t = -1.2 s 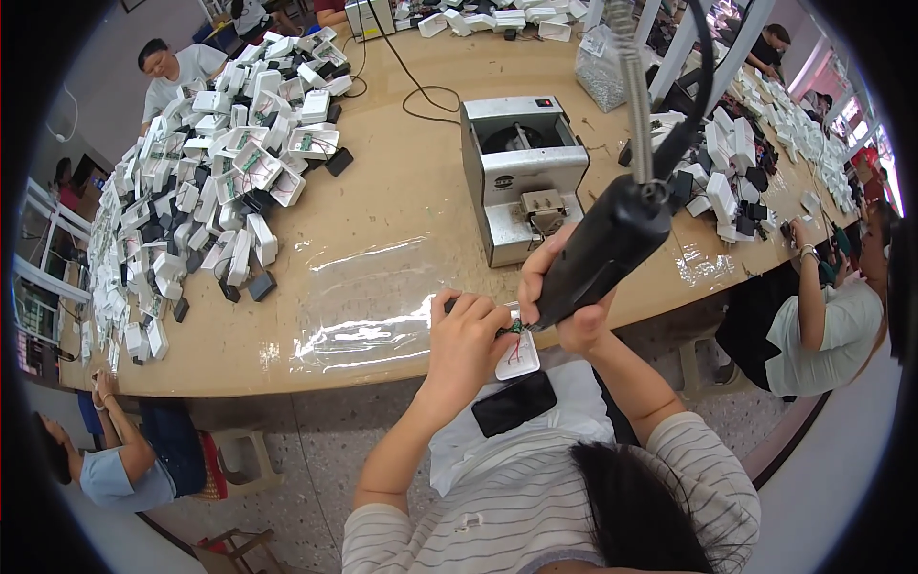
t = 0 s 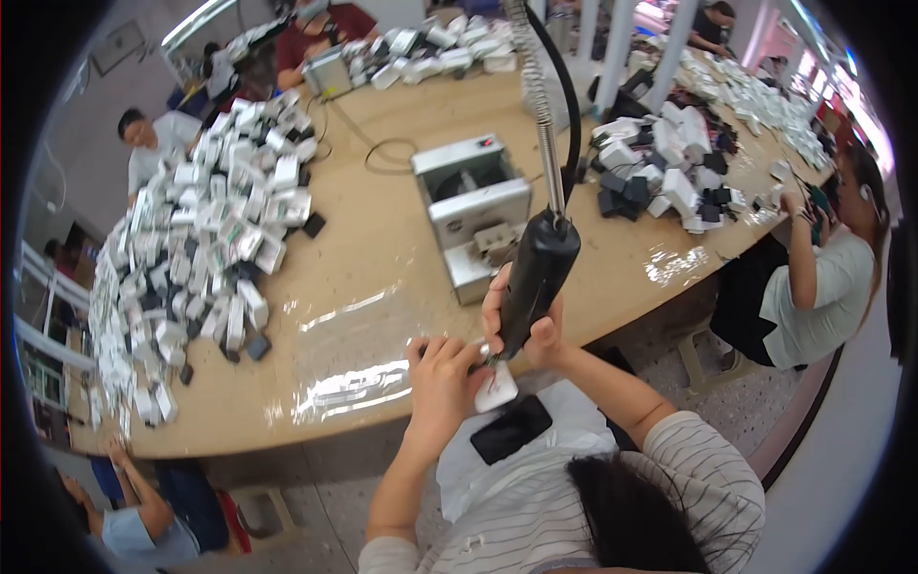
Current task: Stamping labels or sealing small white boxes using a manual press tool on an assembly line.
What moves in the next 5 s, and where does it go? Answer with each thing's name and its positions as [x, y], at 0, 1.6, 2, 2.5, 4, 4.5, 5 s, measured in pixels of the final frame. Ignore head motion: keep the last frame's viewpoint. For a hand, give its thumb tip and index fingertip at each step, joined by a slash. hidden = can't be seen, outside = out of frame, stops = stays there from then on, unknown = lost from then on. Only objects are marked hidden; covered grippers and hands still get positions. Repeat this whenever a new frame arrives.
black electric screwdriver: [535, 281] [487, 231] [487, 231] [487, 231] [513, 229] [532, 152] [530, 159]
white box with wired circuit board: hidden [544, 335] [492, 393] [477, 386] [492, 373] stops
left hand: [486, 374]/[479, 361] [519, 382]/[501, 333] [466, 401]/[446, 360] [468, 370]/[472, 347] [490, 368]/[486, 357] stops
right hand: [540, 330]/[492, 277] [563, 372]/[573, 358] [499, 437]/[499, 415] [495, 422]/[478, 387] [496, 260]/[509, 221] [600, 164]/[510, 122] [587, 167]/[504, 130]

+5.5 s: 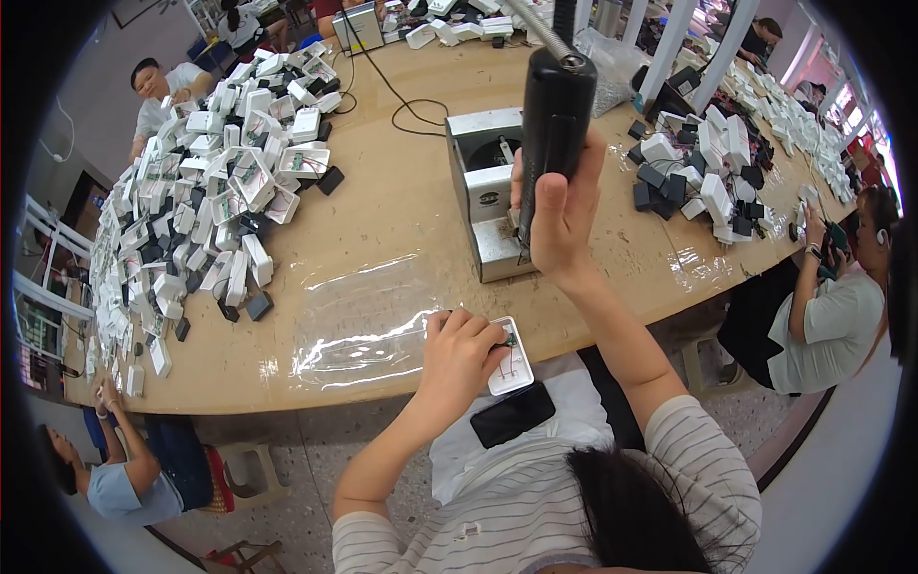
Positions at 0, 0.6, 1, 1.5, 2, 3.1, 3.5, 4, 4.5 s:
black electric screwdriver: [552, 143] [573, 274] [562, 275] [545, 284] [565, 238] [528, 212] stops
white box with wired circuit board: [506, 357] [510, 360] [509, 362] [509, 365] [311, 233] hidden hidden hidden hidden
white box with wired circuit board: hidden hidden hidden hidden hidden [617, 242] [635, 255] [639, 286] [577, 372]
white box with wired circuit board: hidden hidden hidden hidden hidden [680, 129] [671, 158] [678, 198] [616, 209]
left hand: [502, 352]/[498, 342] [504, 352]/[500, 339] [504, 353]/[500, 340] [501, 352]/[501, 336] [302, 249]/[298, 220] [593, 387]/[610, 327] [646, 348]/[632, 275] [629, 230]/[625, 211] [574, 303]/[580, 272]
right hand: [553, 180]/[549, 126] [602, 334]/[544, 223] [591, 329]/[539, 235] [566, 336]/[519, 254] [598, 255]/[574, 209] [707, 107]/[684, 101] [694, 139]/[670, 129] [701, 169]/[679, 167] [628, 272]/[625, 239]

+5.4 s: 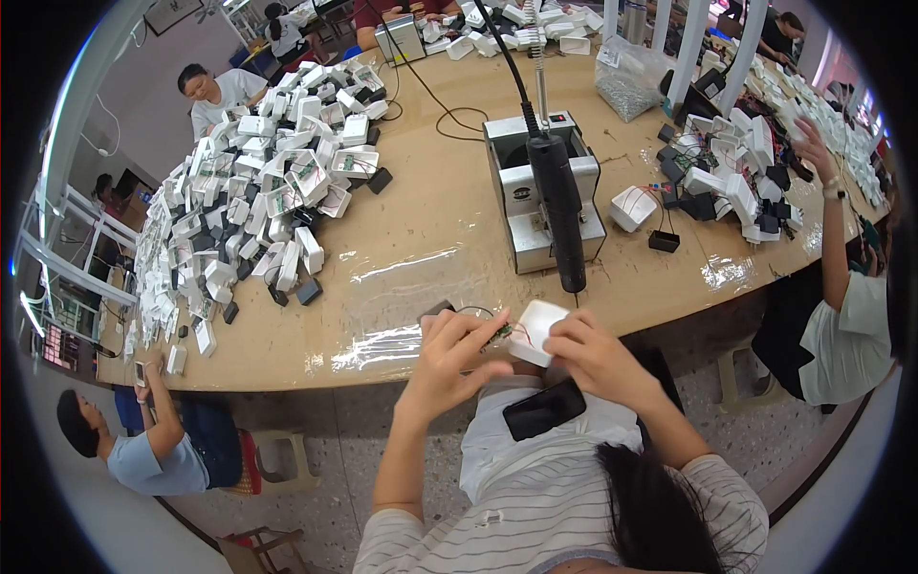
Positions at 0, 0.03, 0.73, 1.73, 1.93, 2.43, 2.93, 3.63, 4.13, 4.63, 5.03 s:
black electric screwdriver: [558, 204] [558, 204] [558, 204] [558, 204] [558, 204] [584, 202] [621, 129] [586, 136] [613, 183] [607, 244] [604, 254]
white box with wired circuit board: [538, 331] [541, 334] [534, 347] [544, 342] [549, 343] [552, 344] [552, 343] [555, 344] stops
left hand: [495, 353]/[508, 314] [497, 361]/[508, 318] [522, 333]/[507, 315] [541, 341]/[535, 325] [550, 338]/[544, 324] [553, 338]/[546, 324] [553, 340]/[544, 332] [553, 341]/[544, 331] [553, 341]/[545, 328] stops
right hand: [546, 372]/[551, 346] [551, 383]/[557, 354] [541, 383]/[529, 348] [562, 368]/[570, 319] [579, 274]/[602, 234] [565, 233]/[586, 200] [691, 142]/[587, 94] [603, 173]/[570, 114] [622, 241]/[596, 154] [612, 305]/[585, 223] [603, 309]/[580, 229]

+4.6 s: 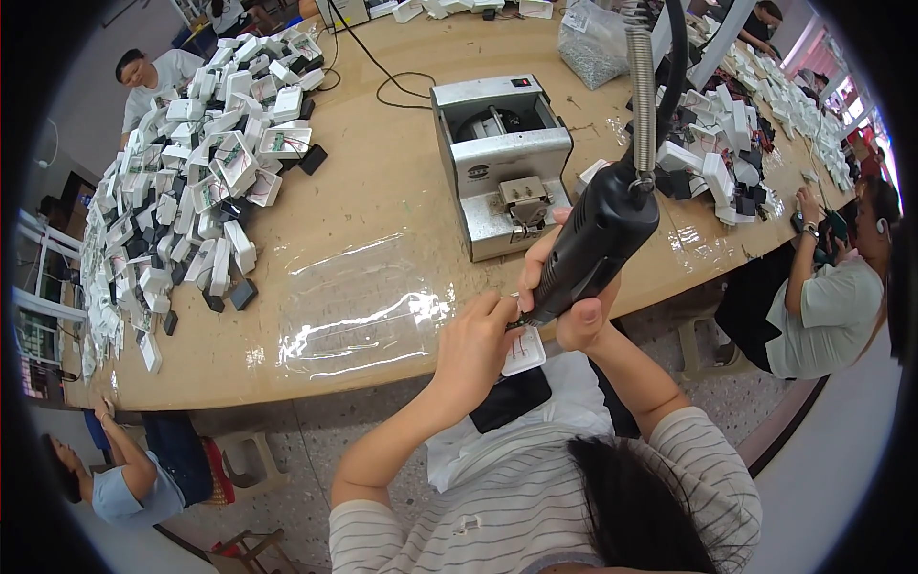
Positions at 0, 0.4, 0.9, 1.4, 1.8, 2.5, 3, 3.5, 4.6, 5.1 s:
black electric screwdriver: [592, 244] [586, 253] [613, 233] [501, 192] [501, 192] [501, 192] [501, 192] [501, 192] [639, 123] [585, 113]
white box with wired circuit board: [521, 342] [521, 342] [473, 355] [240, 173] hidden hidden hidden hidden hidden hidden
white box with wired circuit board: [591, 178] [591, 178] [591, 178] [603, 185] [594, 286] [618, 344] [515, 381] [487, 359] stops
left hand: [517, 333]/[510, 318] [516, 333]/[511, 315] [464, 345]/[458, 327] [258, 205]/[241, 170] [598, 317]/[609, 275] [621, 310]/[629, 294] [490, 364]/[497, 332] [478, 351]/[480, 327] [483, 354]/[491, 340] [481, 350]/[491, 337]
right hand: [596, 316]/[556, 207] [584, 318]/[549, 214] [618, 281]/[567, 193] [595, 211]/[605, 197] [586, 323]/[600, 303] [596, 380]/[609, 347] [521, 418]/[505, 366] [502, 387]/[504, 341] [682, 164]/[611, 67] [653, 139]/[560, 65]

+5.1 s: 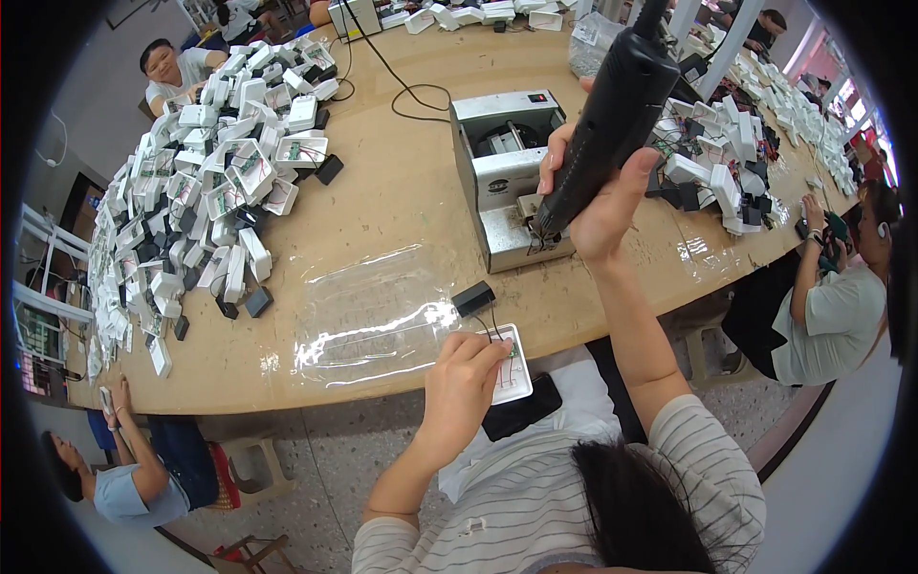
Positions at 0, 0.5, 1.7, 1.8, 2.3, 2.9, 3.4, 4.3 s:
black electric screwdriver: [605, 132] [566, 139] [664, 178] [667, 183] [712, 135] [695, 189] [644, 199] [665, 78]
right hand: [669, 158]/[578, 83] [572, 171]/[574, 123] [684, 225]/[659, 125] [695, 239]/[675, 132] [767, 193]/[698, 73] [736, 240]/[690, 122] [664, 245]/[642, 146] [713, 99]/[668, 40]

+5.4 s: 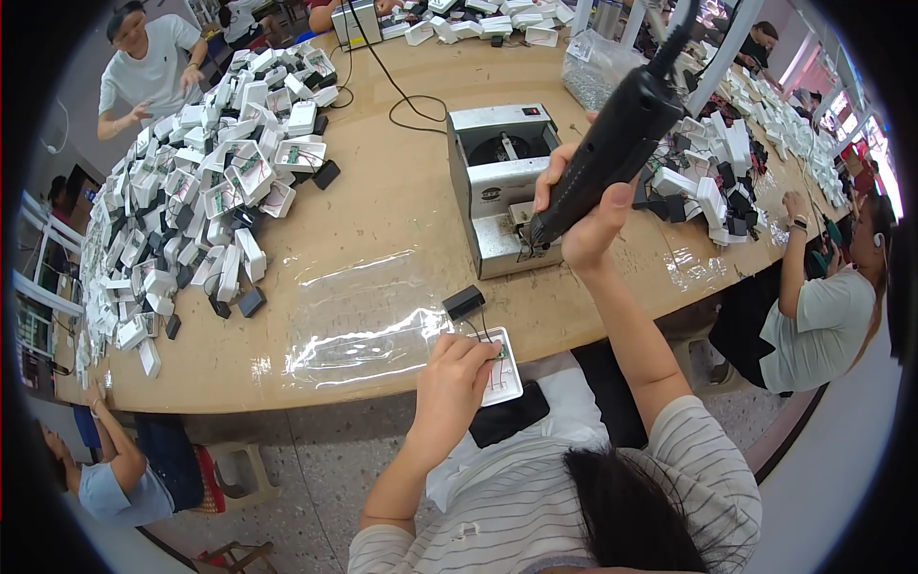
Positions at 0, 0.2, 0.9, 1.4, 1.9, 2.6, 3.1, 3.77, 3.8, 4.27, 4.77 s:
black electric screwdriver: [605, 155] [577, 148] [573, 272] [561, 282] [558, 307] [525, 214] stops
white box with wired circuit board: [498, 367] [497, 369] [499, 367] [499, 370] [499, 374] [224, 152] hidden hidden hidden hidden hidden
white box with wired circuit board: hidden hidden hidden hidden hidden hidden [709, 126] [609, 275] [603, 278] [496, 360] [468, 360]
left hand: [487, 364]/[497, 349] [486, 365]/[495, 348] [488, 367]/[493, 354] [489, 366]/[493, 352] [484, 366]/[493, 353] [249, 199]/[239, 169] [533, 355]/[546, 330] [606, 335]/[596, 304] [590, 339]/[590, 321] [476, 372]/[456, 373] [449, 352]/[440, 338]
right hand: [631, 182]/[588, 109] [616, 178]/[544, 109] [600, 327]/[527, 231] [584, 334]/[521, 247] [581, 355]/[509, 270] [677, 165]/[676, 153] [727, 120]/[719, 97] [662, 263]/[647, 235] [654, 270]/[641, 239] [523, 369]/[518, 369] [478, 397]/[467, 361]

